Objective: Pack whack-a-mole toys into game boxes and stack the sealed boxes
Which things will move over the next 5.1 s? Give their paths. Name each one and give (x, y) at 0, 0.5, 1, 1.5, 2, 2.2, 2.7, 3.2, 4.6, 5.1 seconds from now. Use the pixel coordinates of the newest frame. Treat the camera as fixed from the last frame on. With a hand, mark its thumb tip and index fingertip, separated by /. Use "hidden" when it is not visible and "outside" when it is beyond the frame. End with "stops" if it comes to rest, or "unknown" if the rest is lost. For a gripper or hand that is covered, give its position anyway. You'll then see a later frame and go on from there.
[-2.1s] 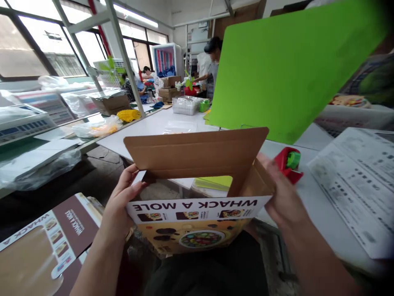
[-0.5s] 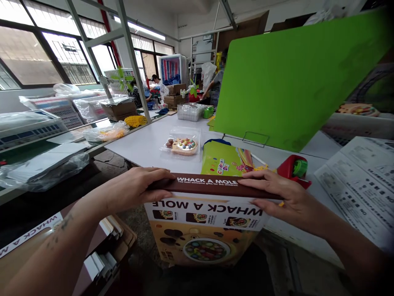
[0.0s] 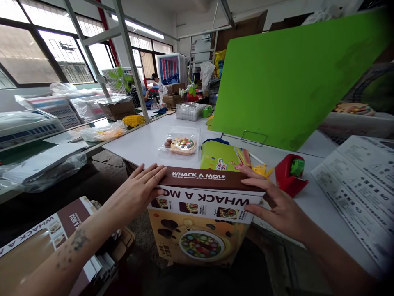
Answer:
Whack-a-Mole game box: (202, 218) (210, 213) (210, 213) (218, 209) (218, 213) (219, 215) (223, 210) (226, 215) (279, 121) (173, 180)
left hand: (163, 190)/(169, 168) (175, 176)/(176, 163) (190, 181)/(201, 169) (210, 191)/(224, 183) (210, 189)/(225, 181) (211, 190)/(226, 183) (223, 200)/(236, 186) (245, 205)/(239, 179) (180, 193)/(173, 177) (148, 206)/(146, 197)
right hand: (247, 205)/(242, 181) (255, 196)/(255, 181) (247, 196)/(248, 184) (307, 170)/(312, 177) (302, 177)/(300, 182) (291, 175)/(287, 180) (261, 204)/(265, 211) unknown

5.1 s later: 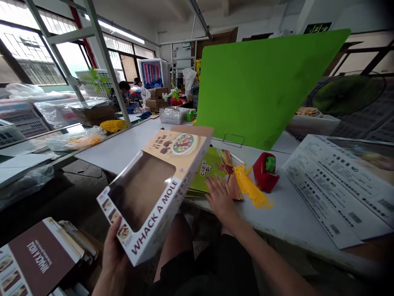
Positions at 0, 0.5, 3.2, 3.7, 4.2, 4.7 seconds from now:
Whack-a-Mole game box: (157, 187) (130, 191) (175, 228) (173, 228) (183, 223) (188, 221)
green Children's Day insert card: (215, 171) (211, 171) (236, 160) (271, 181) (229, 196) (160, 220)
left hand: (129, 220)/(127, 209) (99, 231)/(99, 220) (123, 241)/(133, 237) (121, 247)/(127, 243) (134, 236)/(143, 238) (135, 233)/(146, 234)
right hand: (208, 194)/(203, 181) (223, 192)/(217, 193) (282, 162)/(279, 164) (317, 173)/(319, 172) unknown

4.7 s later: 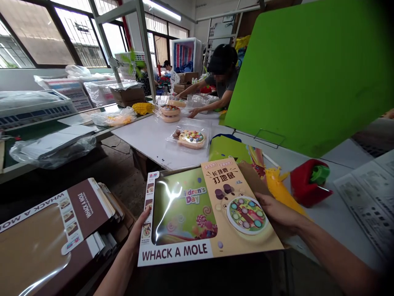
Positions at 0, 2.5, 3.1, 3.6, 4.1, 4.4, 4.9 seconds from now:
Whack-a-Mole game box: (206, 212) (193, 228) (202, 217) (213, 202) (214, 199) (207, 212) (206, 214)
green Children's Day insert card: (188, 206) (169, 213) hidden hidden hidden hidden hidden
whack-a-mole toy in clear tray: (190, 137) (322, 190) (273, 182) (226, 175) (216, 180) (213, 189) (210, 192)
left hand: (156, 209)/(165, 212) (144, 222)/(153, 221) unknown
right hand: (246, 203)/(241, 202) (369, 217)/(382, 198) unknown

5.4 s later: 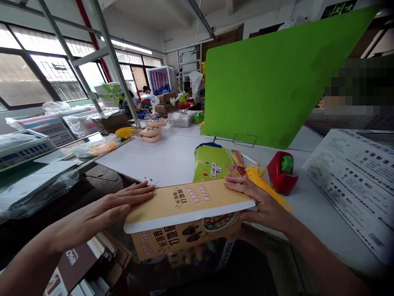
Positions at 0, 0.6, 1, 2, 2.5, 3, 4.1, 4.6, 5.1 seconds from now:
Whack-a-Mole game box: (188, 226) (190, 229) (191, 231) (189, 227) (195, 219) (200, 218) (213, 229) (209, 225) (206, 223)
left hand: (133, 203)/(150, 191) (163, 213)/(166, 187) (165, 206)/(170, 188) (180, 207)/(192, 189) (197, 213)/(206, 194) (199, 215)/(212, 194) (242, 239)/(247, 228) (244, 238)/(246, 219) (229, 224)/(232, 209)
right hand: (236, 211)/(225, 186) (229, 206)/(218, 183) (233, 200)/(217, 185) (233, 199)/(225, 189) (298, 169)/(301, 173) unknown

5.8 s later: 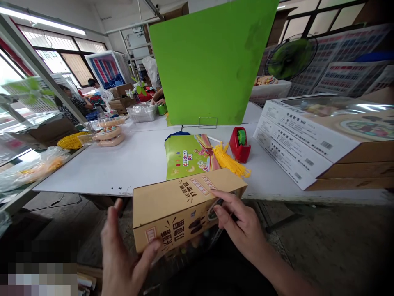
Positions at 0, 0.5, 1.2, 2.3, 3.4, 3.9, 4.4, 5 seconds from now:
Whack-a-Mole game box: (185, 214) (198, 231) (220, 245) (213, 239) (211, 241) (210, 240) (211, 241) (207, 243)
whack-a-mole toy in clear tray: hidden hidden (191, 256) (186, 249) stops
yellow plastic handle: hidden hidden hidden hidden (230, 154) (233, 160) (233, 149) (210, 215)
left hand: (153, 237)/(127, 212) (178, 264)/(155, 215) (171, 235)/(167, 209) (167, 222)/(164, 207) stops
right hand: (215, 208)/(209, 194) (265, 169)/(262, 168) (223, 164)/(225, 163) (232, 161)/(232, 163) (236, 156)/(235, 155) (239, 162)/(233, 159) (238, 154)/(234, 149) (226, 211)/(217, 215)

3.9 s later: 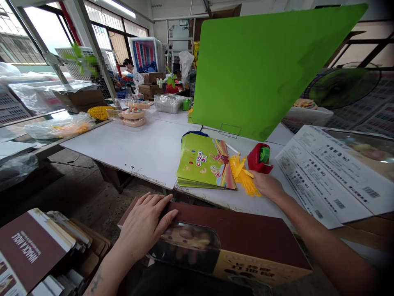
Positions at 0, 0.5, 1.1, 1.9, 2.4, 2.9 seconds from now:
Whack-a-Mole game box: (214, 243) (215, 244) (211, 244) (212, 247) (208, 252) (208, 251)
yellow plastic handle: (248, 173) (254, 163) (221, 219) (213, 219) (181, 221) (174, 219)
right hand: (255, 177)/(249, 172) (259, 169)/(255, 163) (240, 221)/(228, 221) (211, 219)/(209, 229) (189, 224)/(186, 226) (185, 223)/(187, 229)

